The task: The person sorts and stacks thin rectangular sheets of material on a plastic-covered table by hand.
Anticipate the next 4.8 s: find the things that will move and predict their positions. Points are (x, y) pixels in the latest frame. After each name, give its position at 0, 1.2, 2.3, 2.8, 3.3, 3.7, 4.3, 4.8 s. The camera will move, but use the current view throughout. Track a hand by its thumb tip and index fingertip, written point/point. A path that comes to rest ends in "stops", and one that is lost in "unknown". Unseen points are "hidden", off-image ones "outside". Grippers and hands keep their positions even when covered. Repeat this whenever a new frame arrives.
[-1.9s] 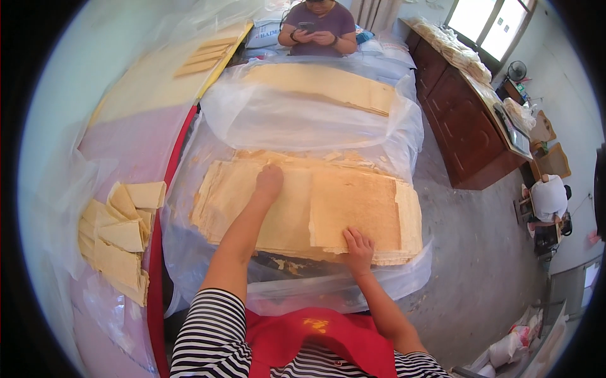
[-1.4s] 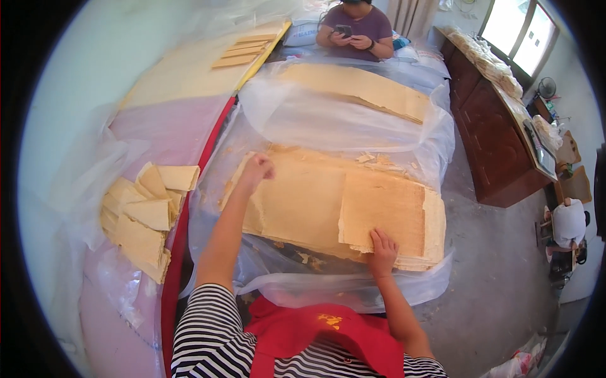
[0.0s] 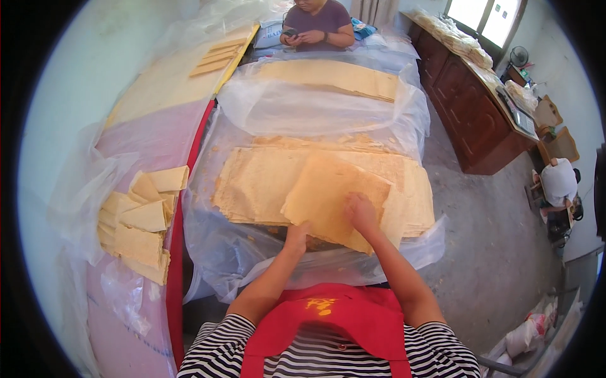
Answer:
folded golden-tan sheet: (336, 200) (328, 199) hidden (335, 203) (330, 204) (330, 209) (324, 199) (326, 197)
left hand: (311, 221)/(310, 216) (332, 187)/(329, 185) (326, 172)/(327, 172) (333, 176)/(333, 175) (327, 171)/(325, 168) (328, 181)/(327, 179) (348, 270)/(347, 269) (332, 237)/(341, 228)

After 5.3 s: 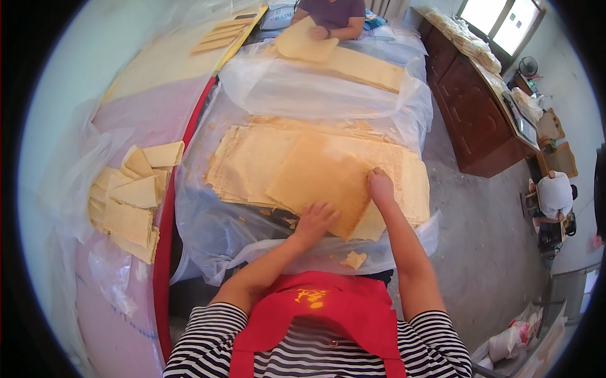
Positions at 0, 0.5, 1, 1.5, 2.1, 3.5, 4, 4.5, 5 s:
folded golden-tan sheet: (322, 183) (319, 184) (323, 181) (321, 183) (325, 201) (320, 181) (322, 180) (322, 176) (328, 171)
left hand: (328, 221)/(338, 211) (327, 222)/(337, 211) (328, 220)/(336, 210) (309, 218)/(315, 213) (295, 214)/(305, 194) (299, 198)/(291, 189) (317, 213)/(324, 193) (296, 202)/(302, 188) (294, 168)/(294, 162)
right hand: (371, 178)/(371, 179) (363, 176)/(363, 175) (428, 192)/(431, 189) (379, 203)/(375, 195) (372, 240)/(367, 221) (351, 170)/(355, 174) (351, 174)/(357, 168) (347, 200)/(343, 183) (359, 176)/(359, 166)

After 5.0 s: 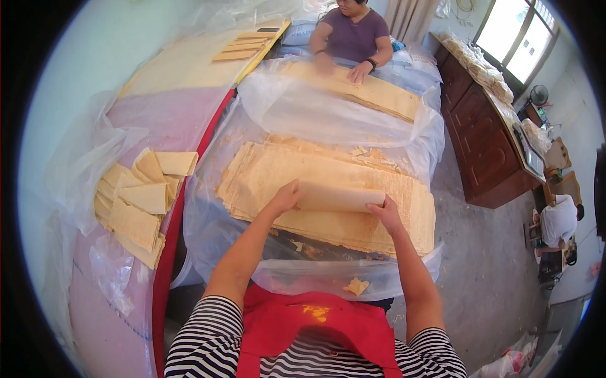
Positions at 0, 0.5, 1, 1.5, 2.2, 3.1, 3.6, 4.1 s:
folded golden-tan sheet: (339, 198) (336, 195) (330, 186) (317, 181) (247, 168) (218, 166) stops
left hand: (305, 192)/(306, 185) (304, 188)/(296, 186) (316, 205)/(316, 202) (316, 201)/(318, 194) (240, 176)/(236, 162) (238, 190)/(236, 182) (266, 213)/(258, 203) (267, 204)/(264, 207)
right hand: (369, 205)/(369, 195) (366, 197)/(370, 189) (361, 197)/(362, 194) (362, 197)/(364, 194) (301, 218)/(308, 205) (354, 212)/(349, 205) (334, 218)/(339, 204) (336, 217)/(339, 205)

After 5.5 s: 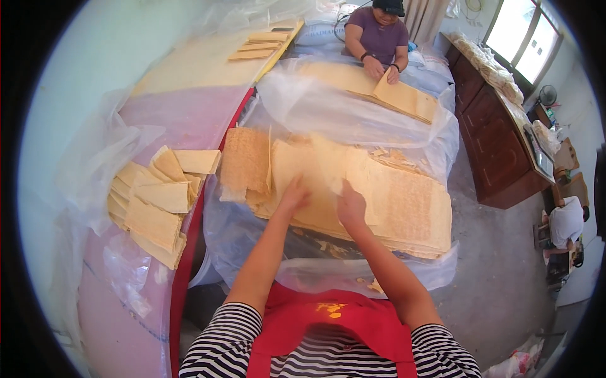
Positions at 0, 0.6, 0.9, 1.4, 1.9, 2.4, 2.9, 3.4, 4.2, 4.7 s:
pale yellow thin sheet: (327, 181) (414, 191) (419, 202) (419, 207) (427, 207) (431, 205) (482, 199) (424, 200) (371, 229) (378, 234)
left hand: (308, 185)/(304, 178) (387, 217)/(390, 197) (397, 223)/(400, 206) (376, 204)/(372, 191) (377, 196)/(376, 197) (384, 197)/(389, 200) (389, 211)/(388, 205) (360, 190)/(369, 189) (344, 196)/(340, 184) (342, 221)/(345, 201)
right hand: (339, 196)/(339, 183) (429, 217)/(430, 212) (437, 226)/(436, 222) (434, 231)/(447, 227) (379, 240)/(396, 218) (400, 223)/(406, 214) (492, 220)/(492, 215) (454, 212)/(453, 200) (400, 222)/(399, 214) (400, 217)/(405, 207)

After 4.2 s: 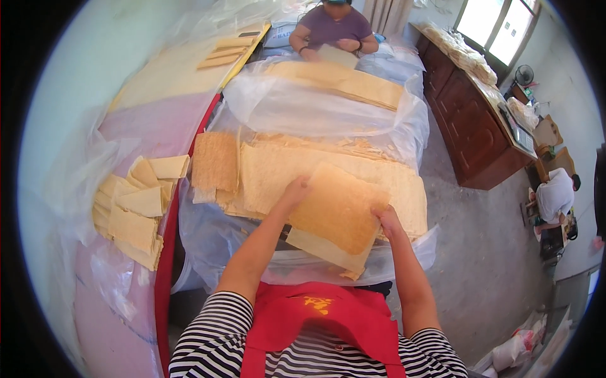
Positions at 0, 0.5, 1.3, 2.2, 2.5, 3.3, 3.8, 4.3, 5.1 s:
pale yellow thin sheet: (336, 215) (339, 220) (332, 202) (334, 199) (334, 197) (336, 200) (331, 209) (331, 210) (328, 204)
left hand: (312, 188)/(308, 177) (312, 212)/(313, 192) (297, 211)/(301, 208) (329, 228)/(337, 207) (318, 215)/(326, 203) (305, 199)/(306, 190) (308, 231)/(315, 218) (317, 235)/(319, 215) (309, 202)/(305, 202)
right hand: (372, 209)/(371, 201) (372, 204)/(376, 194) (366, 224)/(367, 225) (366, 221)/(370, 221) (346, 223)/(350, 204) (361, 208)/(364, 197) (353, 243)/(354, 218) (345, 232)/(342, 220) (356, 206)/(358, 202)

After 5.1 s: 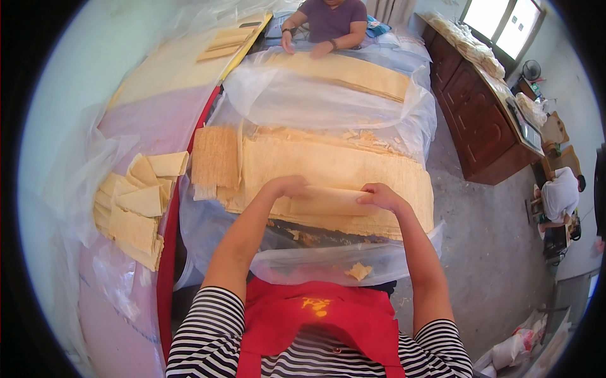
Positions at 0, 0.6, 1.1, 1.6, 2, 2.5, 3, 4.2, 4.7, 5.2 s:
pale yellow thin sheet: (331, 200) (332, 197) (333, 198) (327, 206) (289, 172) (220, 170) (225, 179) stops
stack of long yellow sheets: (333, 172) (333, 172) (333, 172) (333, 172) (333, 172) (333, 172) (333, 172) (368, 190) (369, 189) (373, 187)
left hand: (312, 198)/(307, 197) (310, 193)/(306, 176) (320, 226)/(316, 215) (323, 205)/(322, 201) (288, 172)/(279, 159) (215, 175)/(207, 158) (325, 224)/(333, 200) (337, 203)/(347, 195) (347, 222)/(362, 201) (383, 203)/(397, 190)
right hand: (360, 202)/(363, 198) (360, 191)/(363, 190) (364, 195)/(367, 195) (357, 213)/(355, 216) (347, 220)/(342, 221) (360, 234)/(358, 236) (402, 234)/(399, 231) (389, 230)/(382, 227) (413, 200)/(413, 196) (393, 228)/(394, 224)

